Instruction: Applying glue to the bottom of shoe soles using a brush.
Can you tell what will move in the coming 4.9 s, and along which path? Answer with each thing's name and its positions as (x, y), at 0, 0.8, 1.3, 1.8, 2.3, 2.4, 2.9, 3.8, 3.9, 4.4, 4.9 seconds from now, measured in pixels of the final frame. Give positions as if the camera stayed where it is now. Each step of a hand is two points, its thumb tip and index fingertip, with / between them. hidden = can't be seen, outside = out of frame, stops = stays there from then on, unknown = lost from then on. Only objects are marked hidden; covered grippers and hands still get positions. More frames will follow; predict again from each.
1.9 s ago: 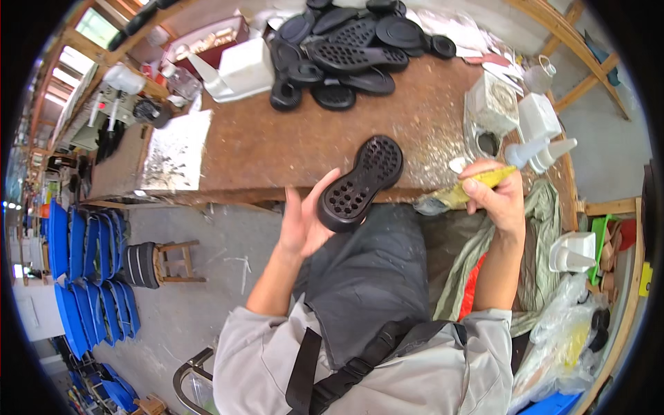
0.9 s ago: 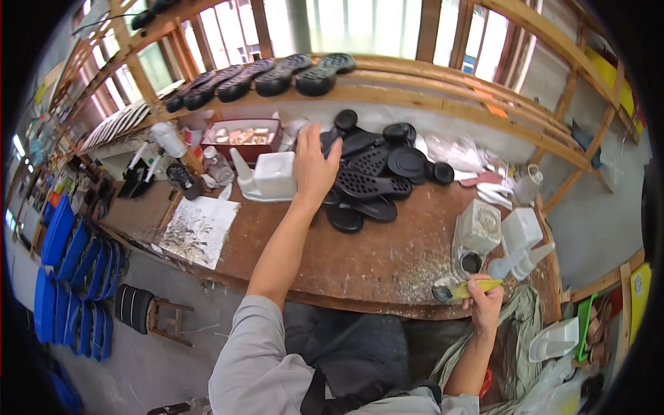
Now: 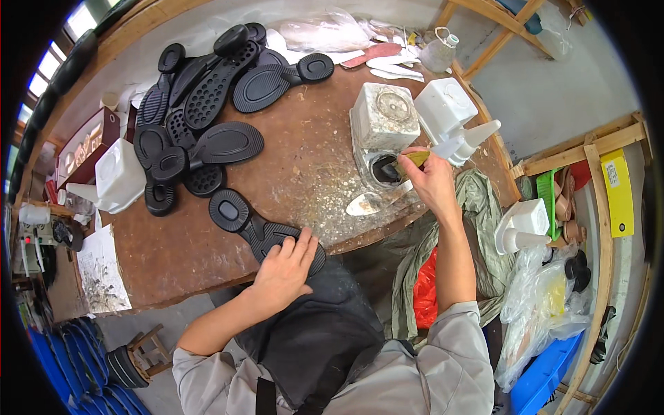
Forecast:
yellow-handled glue brush: (405, 163) (409, 168) (422, 218) (368, 310) (363, 336) (356, 350) (322, 383) (308, 413) outside outside outside
black rubber shoe sole: (265, 233) (260, 236) (268, 273) (285, 328) (284, 331) (283, 332) (278, 327) (288, 326) (289, 338) (310, 377) (324, 371)
left hand: (305, 281)/(315, 239) (290, 280)/(215, 230) (304, 332)/(222, 308) (225, 373)/(284, 327) unknown
right hand: (405, 160)/(407, 155) (409, 163)/(411, 159) (432, 201)/(424, 196) (378, 301)/(377, 279) (373, 331)/(375, 314) (357, 344)/(361, 331) (322, 383)/(325, 372) (309, 412)/(308, 408) outside outside outside

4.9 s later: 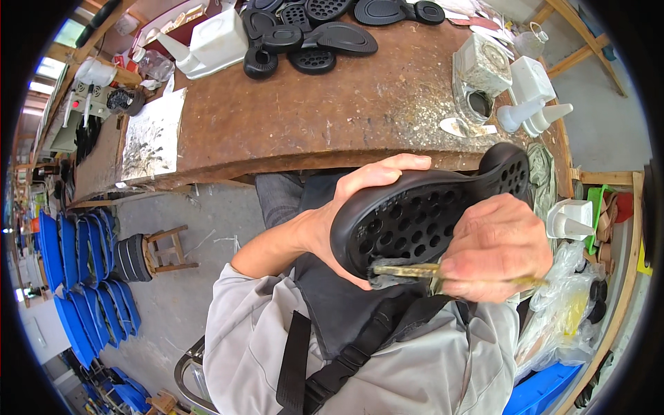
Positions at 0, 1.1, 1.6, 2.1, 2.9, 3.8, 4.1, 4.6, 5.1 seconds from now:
yellow-handled glue brush: (446, 273) (422, 231) (507, 142) (496, 107) (511, 125) (514, 142) (479, 212) (444, 271) (429, 296)
black rubber shoe sole: (436, 213) (373, 194) (357, 169) (379, 169) (398, 138) (425, 181) (425, 174) (401, 163) (402, 176)
left hand: (386, 276)/(399, 165) (293, 151)/(392, 113) (309, 111)/(374, 111) (356, 172)/(390, 176) (375, 142)/(403, 140) (383, 207)/(422, 191) (381, 202)/(421, 181) (355, 175)/(405, 152) (360, 157)/(412, 155)
right hand: (447, 279)/(453, 263) (417, 235)/(429, 210) (517, 133)/(511, 127) (495, 101)/(497, 103) (516, 118)/(513, 119) (529, 138)/(531, 123) (482, 205)/(495, 183) (442, 274)/(462, 252) (424, 298)/(438, 280)

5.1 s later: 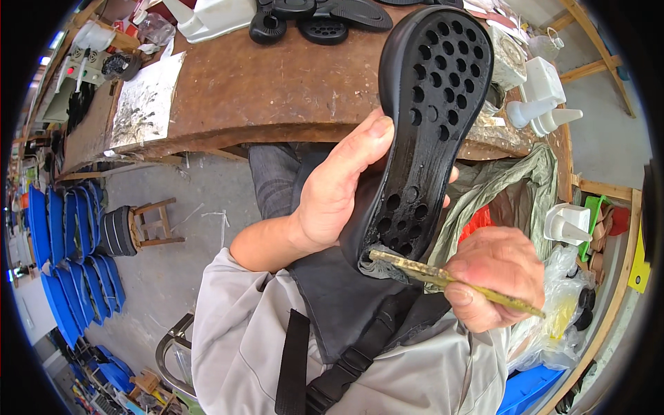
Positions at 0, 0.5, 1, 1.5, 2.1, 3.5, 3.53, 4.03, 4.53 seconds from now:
yellow-handled glue brush: (448, 280) (449, 277) (459, 248) (454, 258) (505, 162) (518, 105) (513, 105) (512, 126) (508, 95)
black rubber shoe sole: (420, 145) (424, 166) (428, 163) (429, 174) (410, 169) hidden hidden hidden hidden
black rubber shoe sole: (337, 10) (337, 10) (337, 10) (337, 10) (337, 10) (337, 10) (337, 10) (341, 12) outside
left hand: (378, 117)/(430, 125) (398, 121)/(445, 143) (408, 122)/(449, 145) (413, 131)/(442, 151) (393, 125)/(425, 152) unknown
right hand: (441, 283)/(460, 262) (440, 277)/(453, 257) (444, 254)/(454, 226) (440, 263)/(444, 239) (497, 187)/(490, 160) (519, 97)/(514, 98) (520, 97)/(515, 98) (521, 118)/(515, 117) (511, 90)/(510, 93)

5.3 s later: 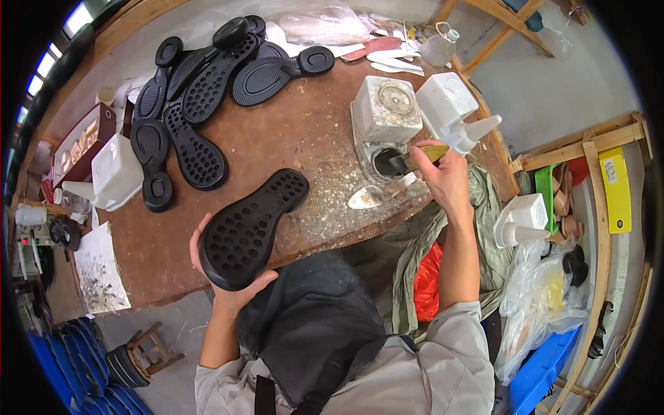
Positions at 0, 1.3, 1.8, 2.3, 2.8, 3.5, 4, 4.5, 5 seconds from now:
yellow-handled glue brush: (419, 157) (397, 336) (413, 336) (348, 387) (325, 414) (333, 413) outside outside (374, 357)
black rubber shoe sole: (252, 228) (298, 325) (302, 331) (308, 334) (307, 334) (318, 333) (329, 360) (347, 353) (274, 342)
left hand: (278, 277)/(194, 227) (236, 403)/(278, 335) (255, 409)/(304, 342) (232, 393)/(307, 345) (219, 387)/(264, 331) (237, 369)/(248, 321) (274, 386)/(258, 324) (335, 389)/(296, 358) (234, 375)/(246, 273)
right hand: (416, 152)/(417, 151) (411, 327)/(414, 309) (430, 329)/(433, 308) (348, 383)/(357, 376) (326, 412)/(324, 405) (332, 411)/(334, 406) outside outside (398, 356)/(396, 333)

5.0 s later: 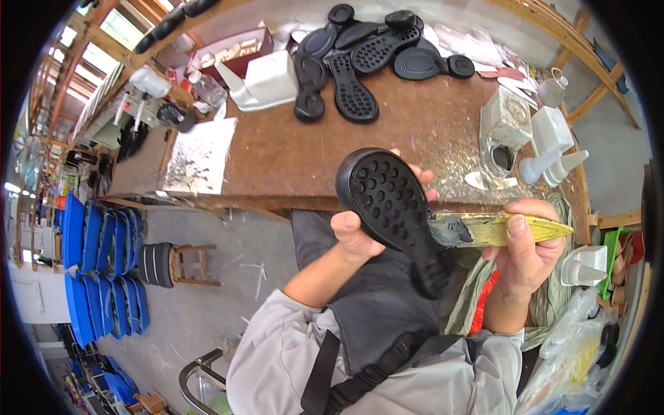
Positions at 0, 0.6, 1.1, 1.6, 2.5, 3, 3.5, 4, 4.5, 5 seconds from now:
yellow-handled glue brush: (496, 229) (445, 218) (448, 254) (525, 164) (524, 171) (512, 197) (514, 180) (477, 262) (446, 299) (467, 259)
black rubber shoe sole: (399, 218) (404, 235) (402, 220) (405, 230) (423, 192) (447, 197) (450, 212) (442, 200) (416, 195) (418, 205)
left hand: (353, 226)/(402, 154) (340, 195)/(424, 172) (339, 178)/(428, 164) (368, 218)/(413, 228) (410, 194)/(428, 193) (426, 204)/(448, 201) (425, 228)/(450, 227) (414, 221)/(442, 208) (384, 199)/(424, 184) (385, 199)/(424, 186)
right hand: (518, 222)/(517, 206) (437, 223)/(448, 198) (446, 253)/(455, 233) (525, 156)/(524, 156) (525, 163)/(525, 165) (528, 182)/(523, 175) (524, 173)/(526, 161) (479, 257)/(490, 239) (441, 305)/(459, 286) (472, 258)/(479, 238)

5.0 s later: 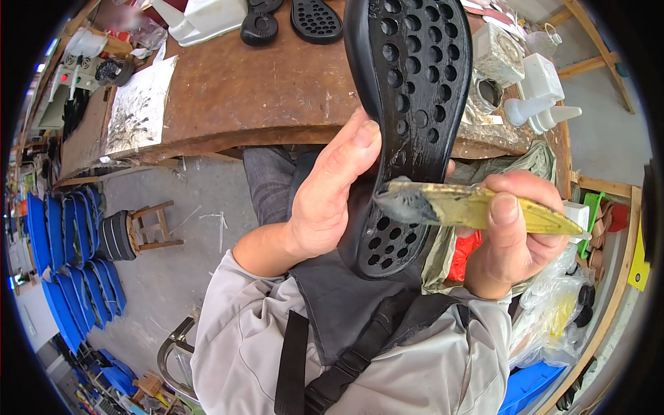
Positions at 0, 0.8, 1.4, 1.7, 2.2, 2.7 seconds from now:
yellow-handled glue brush: (475, 207) (449, 278) (442, 289) (487, 211) (518, 100) (497, 91)
black rubber shoe sole: (410, 130) (414, 150) (418, 183) (418, 162) (334, 105) (310, 76)
left hand: (364, 119)/(415, 107) (379, 114)/(430, 126) (407, 144)/(435, 161) (386, 115)/(430, 134) (242, 137)/(298, 103) (257, 133)/(238, 96)
right hand: (488, 209)/(496, 182) (435, 279)/(445, 263) (427, 294)/(427, 280) (475, 237)/(472, 212) (523, 91)/(522, 94) (536, 108)/(539, 118)

